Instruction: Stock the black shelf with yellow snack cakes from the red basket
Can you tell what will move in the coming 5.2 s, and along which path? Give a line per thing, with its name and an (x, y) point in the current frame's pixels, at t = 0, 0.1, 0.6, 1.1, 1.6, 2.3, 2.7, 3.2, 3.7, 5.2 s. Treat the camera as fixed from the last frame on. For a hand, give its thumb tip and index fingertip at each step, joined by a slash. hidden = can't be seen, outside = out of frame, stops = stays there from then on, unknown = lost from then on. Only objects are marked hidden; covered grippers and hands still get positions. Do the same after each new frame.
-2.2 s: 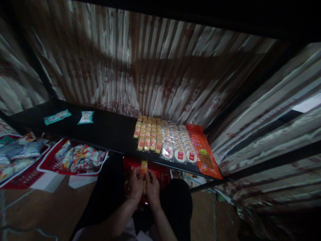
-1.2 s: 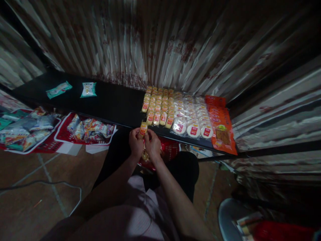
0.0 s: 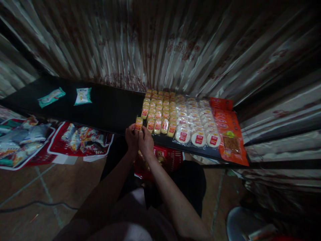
yellow wrapped snack cake: (138, 125) (140, 122) (142, 119) (143, 117) stops
left hand: (136, 130)/(136, 126) (137, 128)/(137, 124) (140, 125)/(140, 122) (141, 125)/(141, 121) (141, 124)/(141, 121) (138, 119)/(139, 116) (141, 113)/(141, 109) (145, 115)/(143, 108) (144, 114)/(142, 109) (145, 126)/(146, 121)

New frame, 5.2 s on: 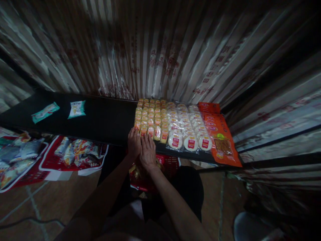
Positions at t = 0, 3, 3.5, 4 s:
left hand: (137, 134)/(139, 129) (142, 174)/(144, 172) (149, 172)/(149, 169) (147, 177)/(151, 169)

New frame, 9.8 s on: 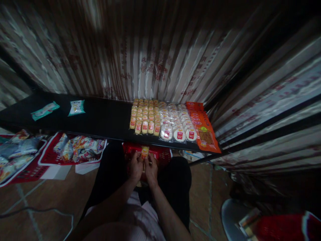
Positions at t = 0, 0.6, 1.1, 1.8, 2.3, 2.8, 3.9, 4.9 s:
yellow wrapped snack cake: (144, 153) (148, 144) (151, 134) (151, 131) stops
left hand: (140, 158)/(142, 154) (143, 150)/(145, 145) (147, 140)/(148, 135) (147, 138)/(149, 132) (149, 137)/(149, 132) stops
right hand: (147, 158)/(146, 153) (149, 150)/(151, 146) (152, 140)/(153, 136) (153, 136)/(154, 132) (154, 136)/(154, 133) (156, 135)/(155, 131) (155, 136)/(154, 132) (155, 138)/(155, 133)

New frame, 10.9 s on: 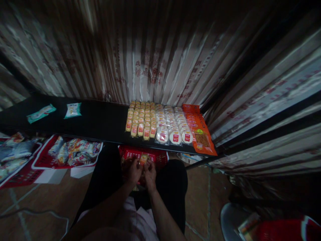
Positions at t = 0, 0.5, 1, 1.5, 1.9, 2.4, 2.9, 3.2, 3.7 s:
yellow wrapped snack cake: (143, 160) (146, 158) (148, 155) (151, 147) (154, 143) (153, 137) stops
left hand: (140, 165)/(141, 160) (143, 162)/(144, 158) (145, 160)/(146, 158) (148, 153)/(149, 149) (150, 149)/(151, 144) (152, 143)/(151, 137) (151, 142)/(152, 137) (152, 143)/(154, 138) (150, 141)/(154, 136)
right hand: (146, 163)/(146, 161) (148, 163)/(149, 159) (149, 161)/(151, 159) (153, 153)/(154, 150) (155, 149)/(157, 145) (155, 144)/(157, 139) (155, 143)/(157, 137) (155, 143)/(154, 138) (154, 141)/(154, 138)

